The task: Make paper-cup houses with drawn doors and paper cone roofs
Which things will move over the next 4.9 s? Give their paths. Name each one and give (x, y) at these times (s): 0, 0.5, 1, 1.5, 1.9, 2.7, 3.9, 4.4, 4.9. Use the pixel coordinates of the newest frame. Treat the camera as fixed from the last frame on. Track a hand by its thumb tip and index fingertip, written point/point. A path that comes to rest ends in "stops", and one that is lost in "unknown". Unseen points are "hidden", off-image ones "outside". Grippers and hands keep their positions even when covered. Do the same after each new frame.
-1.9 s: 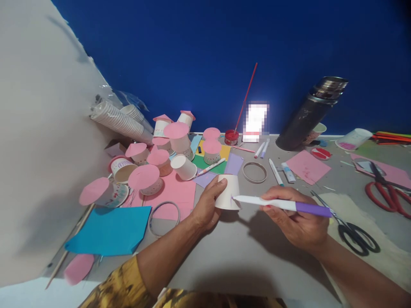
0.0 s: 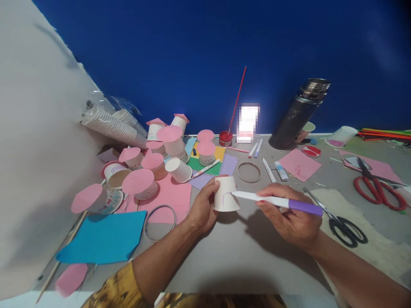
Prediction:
white marker with purple cap: (277, 201) (277, 201) (279, 203) (282, 207) (283, 209) (283, 205) (285, 204) (285, 206) (287, 203)
right hand: (260, 199)/(257, 198) (261, 198)/(258, 199) (262, 199)/(260, 201) (264, 202)/(262, 205) (264, 205)/(264, 208) (264, 200)/(263, 202) (265, 200)/(263, 203) (265, 200)/(263, 204) (267, 199)/(266, 203)

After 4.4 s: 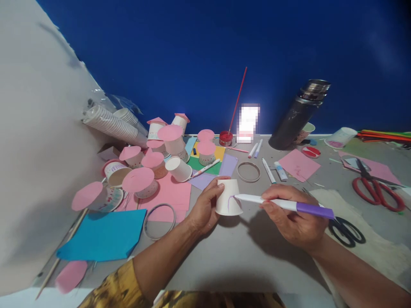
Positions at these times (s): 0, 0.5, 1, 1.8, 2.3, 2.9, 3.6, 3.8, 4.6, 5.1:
right hand: (265, 199)/(262, 203) (267, 198)/(266, 202) (269, 200)/(268, 206) (260, 207)/(259, 210) (264, 201)/(263, 203) (263, 206)/(262, 210) (264, 207)/(262, 211) (265, 204)/(264, 207) (266, 202)/(264, 206) (267, 200)/(266, 203)

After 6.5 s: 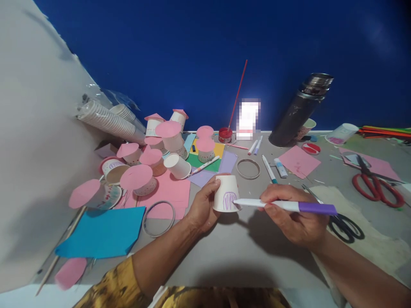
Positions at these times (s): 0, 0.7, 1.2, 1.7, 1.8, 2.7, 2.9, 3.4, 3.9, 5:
white marker with purple cap: (284, 205) (286, 204) (285, 206) (286, 202) (285, 205) (281, 211) (280, 211) (292, 200) stops

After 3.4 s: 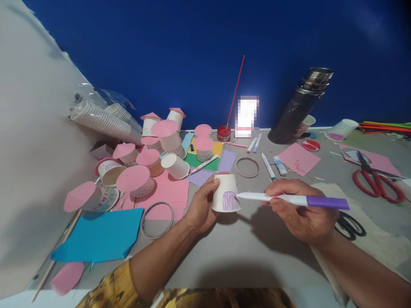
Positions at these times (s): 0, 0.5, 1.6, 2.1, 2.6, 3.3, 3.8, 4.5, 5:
white marker with purple cap: (292, 199) (289, 202) (292, 203) (289, 204) (298, 187) (287, 189) stops
left hand: (221, 179)/(226, 176) (223, 181)/(228, 176) (218, 179)/(227, 175) (224, 182)/(228, 177) (218, 175)/(230, 175) (222, 179)/(233, 181) stops
right hand: (268, 200)/(267, 200) (267, 198)/(265, 201) (268, 202)/(266, 204) (265, 203)/(263, 204) (279, 186)/(275, 189) (266, 187)/(265, 186) stops

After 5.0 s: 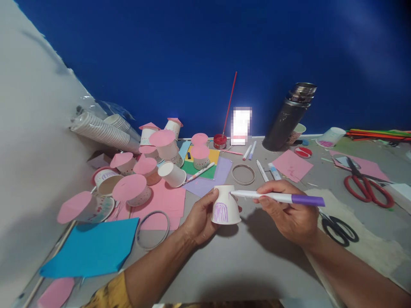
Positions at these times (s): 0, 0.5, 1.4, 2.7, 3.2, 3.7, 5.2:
white paper cup with purple drawing: (225, 205) (224, 204) (224, 205) (225, 204) (224, 204) (225, 206) (227, 192)
white marker with purple cap: (277, 197) (280, 195) (281, 195) (282, 204) (283, 200) (281, 203) (262, 200)
left hand: (220, 188)/(230, 189) (217, 188)/(230, 187) (215, 188)/(230, 187) (216, 188)/(230, 186) (217, 188)/(229, 185) (218, 189)/(230, 186) (221, 189)/(226, 178)
right hand: (259, 196)/(259, 196) (262, 194)/(261, 194) (262, 194)/(261, 195) (261, 204)/(260, 203) (263, 198)/(263, 201) (262, 200)/(261, 201) (246, 205)/(246, 196)

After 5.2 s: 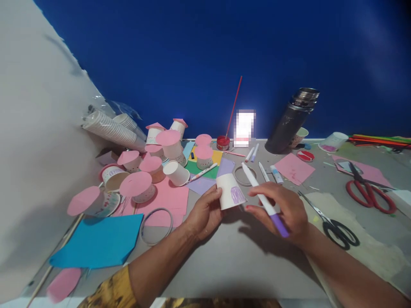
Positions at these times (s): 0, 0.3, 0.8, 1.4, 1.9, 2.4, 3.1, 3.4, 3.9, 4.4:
white paper cup with purple drawing: (230, 192) (228, 193) (233, 198) stops
white marker with purple cap: (265, 199) (277, 203) (280, 198) (278, 199) (283, 198) (284, 197) (285, 204) (281, 206) (285, 203) (288, 200)
left hand: (224, 189)/(229, 178) (224, 188)/(230, 184) (236, 197)/(235, 186) (235, 198)/(235, 186) (236, 199)/(236, 185) (231, 195)/(236, 187) (231, 194)/(235, 186) (233, 196)/(236, 185) stops
right hand: (248, 204)/(249, 195) (259, 201)/(255, 194) (264, 198)/(258, 194) (264, 197)/(256, 195) (266, 198)/(260, 194) (266, 195)/(261, 192) (268, 201)/(261, 200) (265, 203)/(257, 201) (268, 201)/(260, 198) (268, 198)/(263, 197)

